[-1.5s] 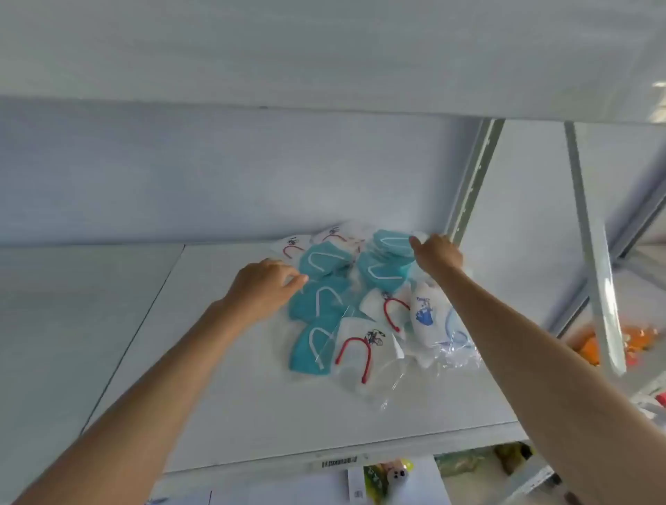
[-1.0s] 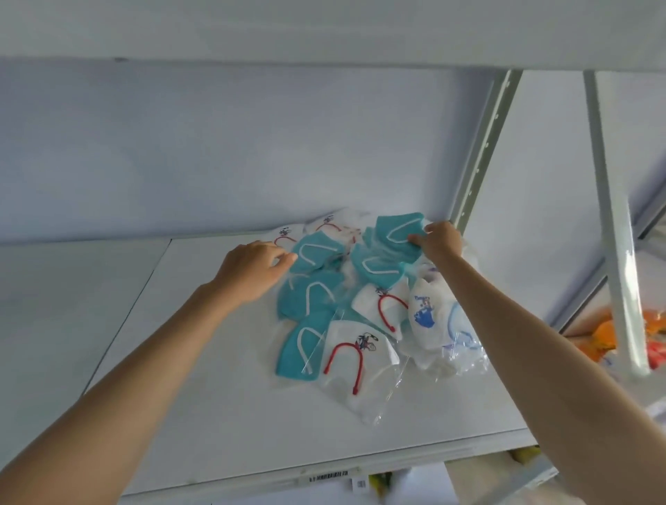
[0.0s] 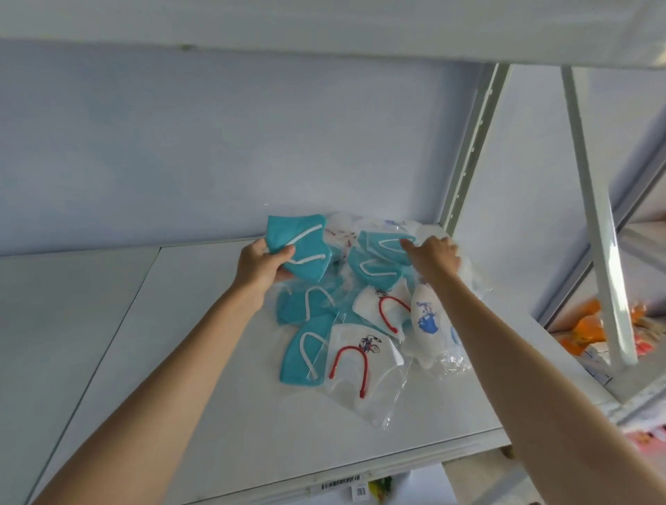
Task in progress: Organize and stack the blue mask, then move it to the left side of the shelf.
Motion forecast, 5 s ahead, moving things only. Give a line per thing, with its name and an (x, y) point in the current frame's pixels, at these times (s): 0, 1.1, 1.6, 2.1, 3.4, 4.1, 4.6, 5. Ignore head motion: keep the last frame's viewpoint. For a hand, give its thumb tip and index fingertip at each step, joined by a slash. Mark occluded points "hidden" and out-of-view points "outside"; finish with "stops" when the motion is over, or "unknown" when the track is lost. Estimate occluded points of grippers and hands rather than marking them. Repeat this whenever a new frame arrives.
stack of teal masks: hidden hidden hidden (297, 246) (272, 251) (284, 259) (271, 248) (257, 251)
teal mask in wrapper: (385, 247) (380, 245) (359, 208) hidden hidden hidden hidden hidden
teal mask in wrapper: (375, 270) (375, 270) (375, 270) (364, 268) (312, 256) hidden hidden hidden
teal mask in wrapper: hidden hidden hidden hidden (390, 267) (381, 260) (309, 247) hidden
left hand: (293, 247)/(289, 241) (294, 244)/(288, 242) (288, 235)/(283, 238) (295, 240)/(285, 238) (264, 237)/(275, 250) (282, 256)/(269, 250) (267, 241)/(270, 240) (253, 255)/(244, 244)
right hand: (402, 238)/(423, 251) (390, 239)/(420, 243) (371, 217)/(377, 210) (351, 234)/(368, 231) (321, 247)/(336, 246) (385, 252)/(408, 245) (310, 237)/(320, 221) (311, 232)/(317, 229)

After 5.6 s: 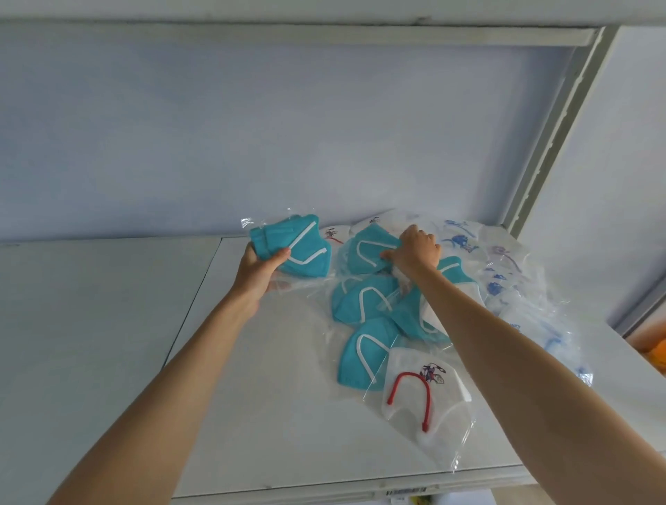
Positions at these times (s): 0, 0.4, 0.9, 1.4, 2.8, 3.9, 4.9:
stack of teal masks: (293, 246) (312, 248) (302, 240) (300, 251) (317, 247) (283, 251) (308, 257)
teal mask in wrapper: (369, 251) (378, 206) (330, 259) hidden hidden hidden hidden
teal mask in wrapper: hidden (370, 256) (366, 255) (362, 254) (336, 254) hidden hidden
teal mask in wrapper: (363, 299) (363, 299) (363, 299) (363, 299) (363, 299) (366, 268) (358, 284)
left hand: (290, 247)/(281, 237) (309, 244)/(299, 235) (304, 250)/(300, 239) (288, 249)/(282, 240) (315, 253)/(314, 241) (284, 250)/(271, 245) (317, 269)/(314, 249)
right hand: (382, 250)/(406, 238) (399, 204)/(411, 185) (348, 241)/(357, 219) (373, 258)/(398, 246) (345, 238)/(342, 237) (390, 247)/(390, 245) (341, 259)/(342, 236)

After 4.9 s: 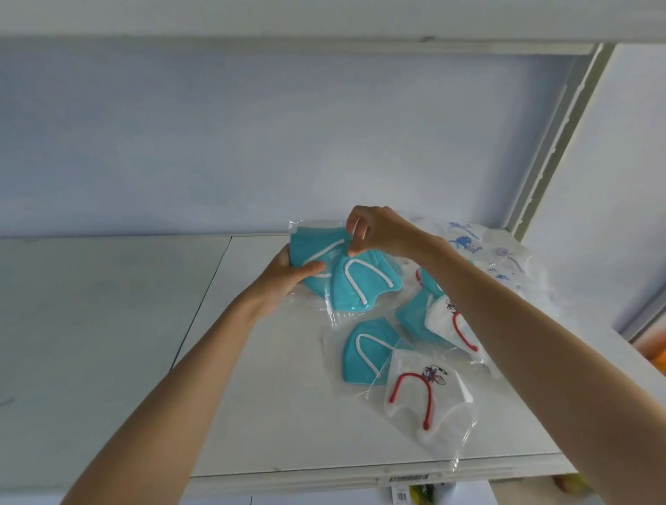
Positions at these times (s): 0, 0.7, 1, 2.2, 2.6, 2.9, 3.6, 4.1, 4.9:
stack of teal masks: (316, 254) (304, 253) (321, 261) (297, 253) (307, 257) (281, 254) (278, 259) (277, 256) (278, 248)
teal mask in wrapper: (364, 280) (365, 245) (342, 258) hidden hidden hidden hidden hidden hidden
teal mask in wrapper: hidden hidden hidden (357, 226) (324, 259) hidden hidden hidden hidden
teal mask in wrapper: hidden hidden hidden (357, 269) (357, 269) (357, 269) (349, 263) (362, 205) hidden
left hand: (324, 266)/(322, 247) (305, 255)/(302, 247) (319, 251)/(326, 250) (298, 248)/(288, 245) (301, 260)/(300, 249) (274, 255)/(269, 247) (272, 258)/(264, 252) (272, 256)/(265, 252) (279, 250)/(272, 243)
right hand: (348, 257)/(349, 235) (377, 247)/(375, 239) (352, 254)/(355, 235) (377, 215)/(376, 200) (338, 233)/(341, 220) (368, 252)/(395, 254) (362, 271)/(386, 262) (383, 217)/(382, 214) (368, 244)/(373, 254)

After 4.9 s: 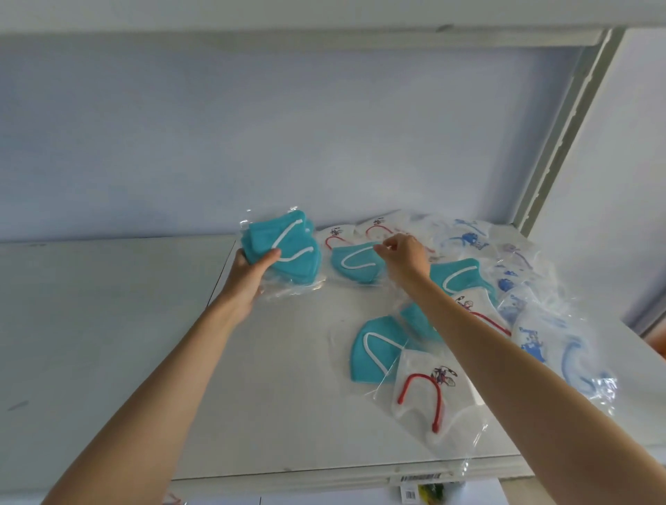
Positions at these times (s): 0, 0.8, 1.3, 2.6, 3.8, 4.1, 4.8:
stack of teal masks: (283, 248) (286, 253) (307, 246) (296, 254) (286, 243) (286, 247) (345, 259)
teal mask in wrapper: (358, 261) (378, 228) (337, 246) hidden hidden hidden hidden
teal mask in wrapper: hidden (359, 261) hidden (376, 239) hidden hidden hidden
teal mask in wrapper: hidden hidden hidden (367, 265) (364, 258) (362, 242) (363, 260)
left hand: (285, 250)/(277, 243) (284, 252)/(273, 251) (313, 247)/(302, 248) (288, 257)/(277, 253) (285, 251)/(279, 250) (287, 252)/(273, 253) (334, 244)/(331, 258)
right hand: (374, 243)/(379, 253) (385, 230)/(396, 221) (348, 253)/(360, 253) (383, 242)/(398, 225) (364, 258)/(398, 243) (375, 244)/(385, 231) (366, 262)/(377, 242)

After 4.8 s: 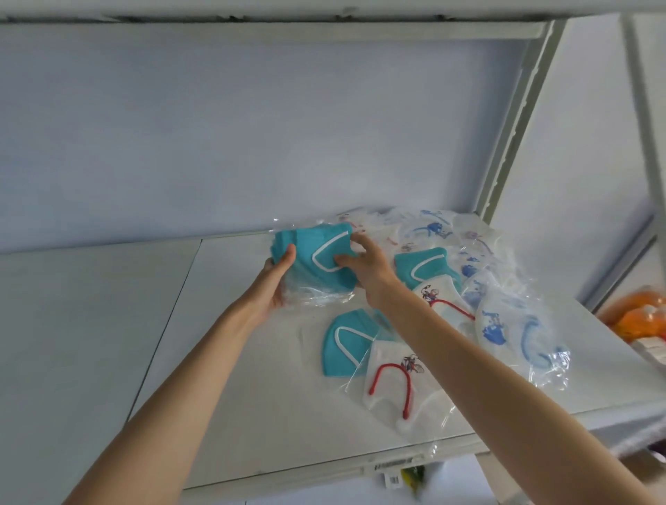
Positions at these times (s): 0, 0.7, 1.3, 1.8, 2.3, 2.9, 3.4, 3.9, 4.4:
stack of teal masks: (312, 255) (323, 247) (305, 250) (309, 254) (308, 264) (296, 263) (291, 262) (289, 259) (303, 263)
teal mask in wrapper: (424, 267) (420, 263) (448, 209) (343, 256) hidden hidden hidden hidden hidden
teal mask in wrapper: (392, 302) (392, 302) (392, 302) (392, 302) (392, 302) (392, 243) (402, 222) (405, 175) (329, 264)
left hand: (300, 241)/(299, 255) (320, 251)/(317, 245) (305, 255)/(299, 250) (310, 250)/(307, 253) (309, 264)/(304, 260) (298, 260)/(291, 258) (289, 262)/(283, 261) (289, 257)/(273, 256) (307, 261)/(306, 259)
right hand: (334, 256)/(345, 236) (420, 261)/(450, 264) (457, 204)/(464, 199) (350, 249)/(347, 250) (376, 248)/(393, 240) (392, 230)/(414, 220) (400, 208)/(417, 199) (398, 163)/(413, 161) (310, 247)/(324, 236)

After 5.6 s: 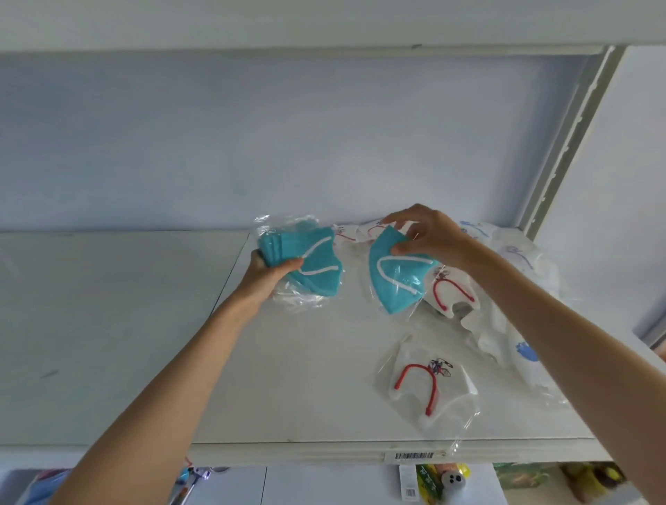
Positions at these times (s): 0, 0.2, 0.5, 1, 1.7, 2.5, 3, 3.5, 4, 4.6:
stack of teal masks: (302, 259) (322, 260) (336, 278) (321, 273) (316, 273) (312, 269) (158, 257) (22, 263) outside outside
teal mask in wrapper: (399, 271) (373, 278) (360, 292) hidden hidden hidden hidden hidden hidden hidden
left hand: (307, 260)/(292, 255) (336, 264)/(319, 255) (341, 282)/(327, 269) (311, 294)/(311, 264) (315, 271)/(295, 251) (314, 264)/(294, 250) (140, 241)/(139, 230) outside outside outside
right hand: (389, 249)/(380, 221) (360, 260)/(347, 230) (340, 273)/(328, 234) (329, 311)/(327, 276) (322, 318)/(335, 269) (312, 311)/(331, 266) (154, 311)/(189, 256) (19, 309)/(66, 259) outside/(18, 247) outside

